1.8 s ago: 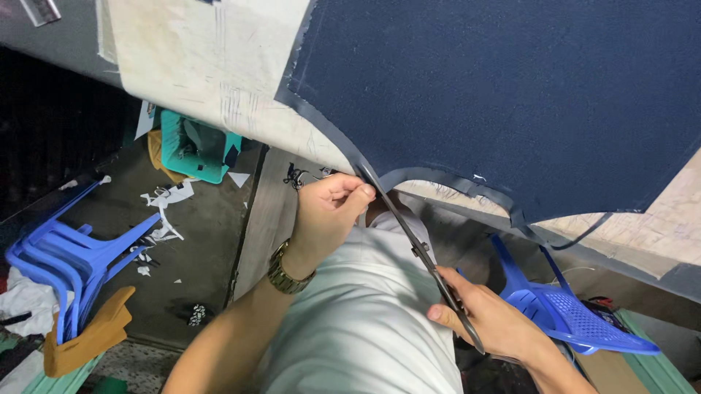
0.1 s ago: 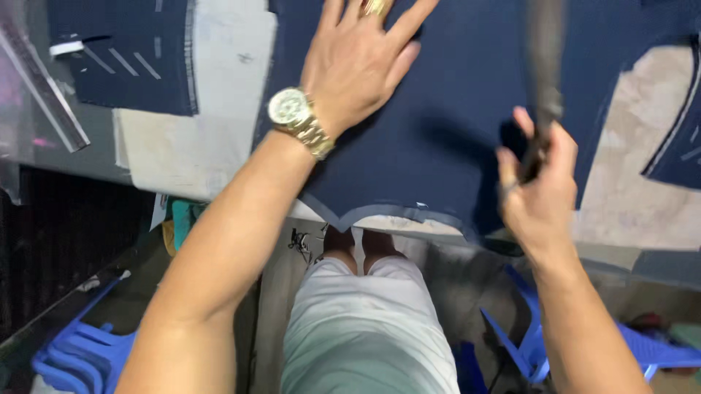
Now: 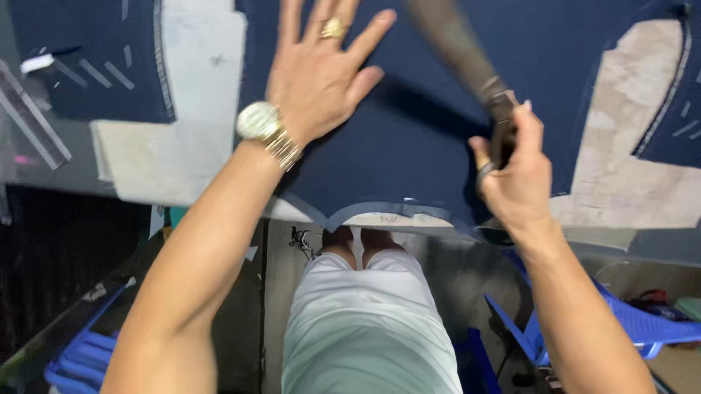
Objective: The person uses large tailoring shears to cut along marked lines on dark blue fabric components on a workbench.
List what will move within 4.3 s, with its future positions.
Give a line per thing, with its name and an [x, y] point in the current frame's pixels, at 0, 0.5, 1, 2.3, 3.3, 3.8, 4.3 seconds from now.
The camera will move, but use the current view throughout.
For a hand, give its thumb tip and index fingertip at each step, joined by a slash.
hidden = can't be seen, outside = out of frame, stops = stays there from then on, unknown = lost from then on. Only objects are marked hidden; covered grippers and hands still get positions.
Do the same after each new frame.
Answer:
large metal tailoring shears: [493, 96] [480, 155] [418, 301] [385, 278] [380, 267] [374, 257] [366, 244]
left hand: [384, 65]/[391, 5] [275, 136]/[267, 110] [322, 236]/[329, 237] [319, 231]/[324, 235] stops
right hand: [479, 143]/[517, 105] [473, 221]/[492, 178] [439, 355]/[430, 343] [396, 328]/[403, 291] [394, 315]/[399, 299] [389, 303]/[396, 293] [385, 290]/[393, 283]

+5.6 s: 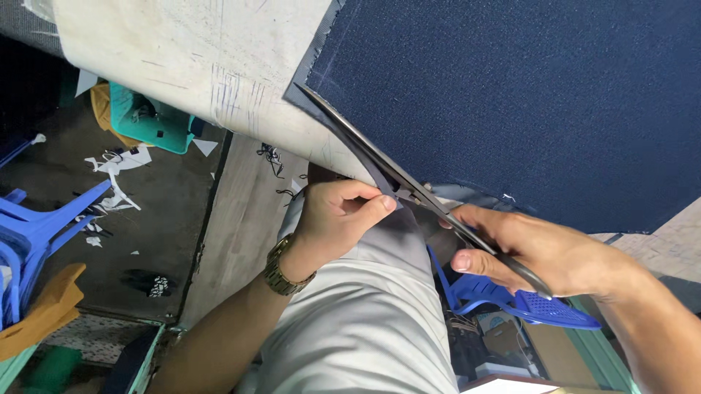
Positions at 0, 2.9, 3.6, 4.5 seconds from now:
large metal tailoring shears: [419, 192] outside [693, 274] outside
left hand: [390, 199]/[385, 208] outside [271, 385]/[275, 368] outside
right hand: [455, 261]/[439, 244] [665, 276]/[680, 277] [585, 290]/[593, 311] [525, 202]/[558, 225]

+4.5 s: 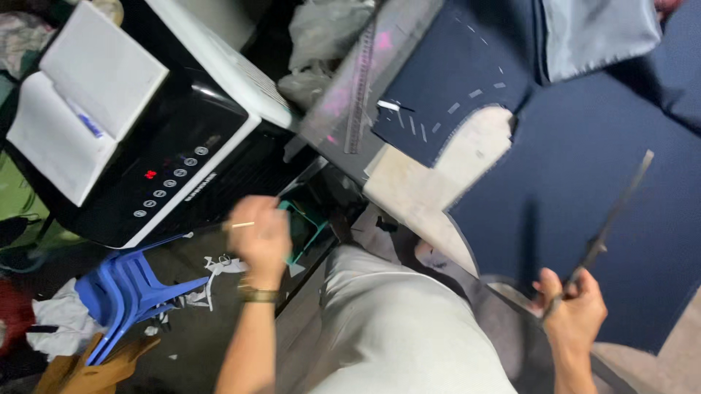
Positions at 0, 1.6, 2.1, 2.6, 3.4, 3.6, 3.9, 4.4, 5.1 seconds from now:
large metal tailoring shears: [599, 241] [184, 29] [144, 52] [304, 5] [363, 193] [368, 184] [407, 177] [384, 172] [399, 166]
left hand: [274, 214]/[277, 207] [61, 228]/[34, 234] unknown
right hand: [544, 267]/[560, 279] [182, 82]/[204, 75] [145, 94]/[169, 95] [270, 73]/[283, 76] [348, 176]/[326, 171] [354, 167]/[344, 158] [390, 161]/[389, 153] [371, 145]/[374, 148] [403, 139]/[390, 137]

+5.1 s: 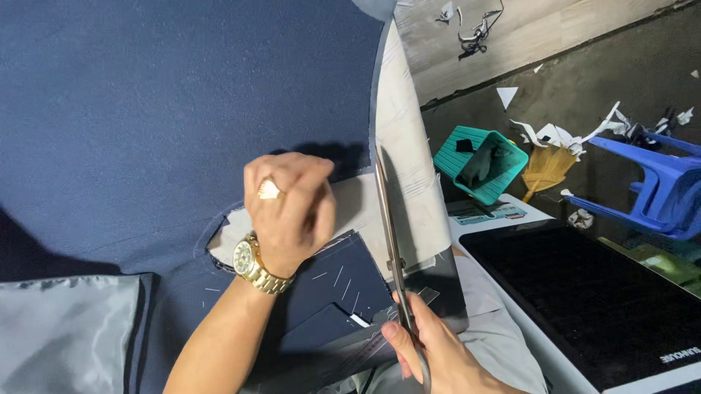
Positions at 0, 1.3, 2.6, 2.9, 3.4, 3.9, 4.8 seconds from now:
large metal tailoring shears: [396, 266] [385, 258] [375, 237] [370, 238] [370, 220] [366, 206] [358, 179]
left hand: [324, 182]/[331, 171] [266, 170]/[276, 161] [265, 172]/[271, 160] [264, 171]/[271, 159] stops
right hand: [385, 321]/[386, 307] [363, 310]/[372, 298] [343, 291]/[354, 279] [340, 289]/[347, 282] [335, 272]/[345, 263] [329, 260]/[340, 254] [316, 229]/[327, 242]

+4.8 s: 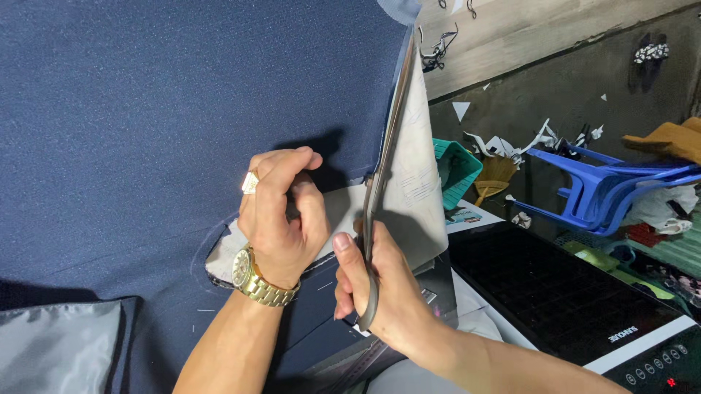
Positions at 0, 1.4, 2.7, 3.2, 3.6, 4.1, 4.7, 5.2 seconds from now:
large metal tailoring shears: [377, 184] [379, 158] [609, 108] outside outside outside outside [548, 99]
left hand: [290, 171]/[307, 157] [285, 175]/[306, 156] [484, 222]/[496, 206] [218, 253]/[210, 230] outside outside outside [325, 28]/[329, 9]
right hand: [336, 237]/[342, 251] [336, 210]/[343, 227] [566, 181]/[556, 165] outside/[543, 19] outside outside outside [606, 133]/[609, 132]

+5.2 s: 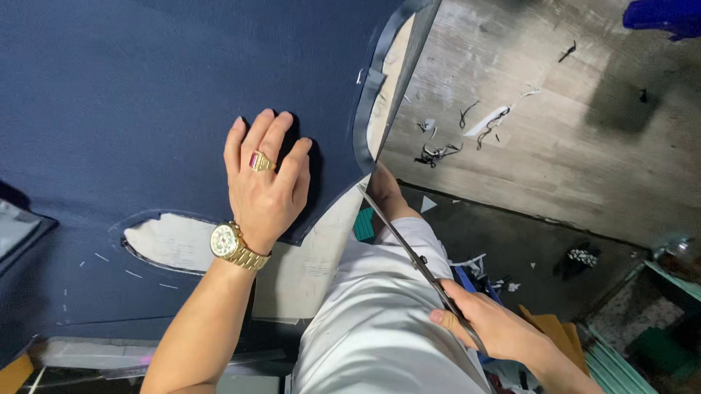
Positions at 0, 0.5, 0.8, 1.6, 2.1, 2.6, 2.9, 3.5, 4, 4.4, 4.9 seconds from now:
large metal tailoring shears: [423, 266] [415, 251] [415, 248] [420, 248] [418, 248] [409, 251] [401, 252] [387, 253] [372, 255] [364, 248] [353, 240]
left hand: [300, 149]/[307, 143] [296, 150]/[302, 144] stops
right hand: [431, 312]/[441, 310] [413, 297]/[415, 285] [415, 294]/[424, 286] [418, 292]/[429, 295] [418, 295]/[434, 302] [407, 298]/[413, 294] [395, 301]/[396, 284] [372, 304]/[383, 305] [354, 301]/[366, 301] [344, 297]/[357, 294] [326, 289]/[341, 283]

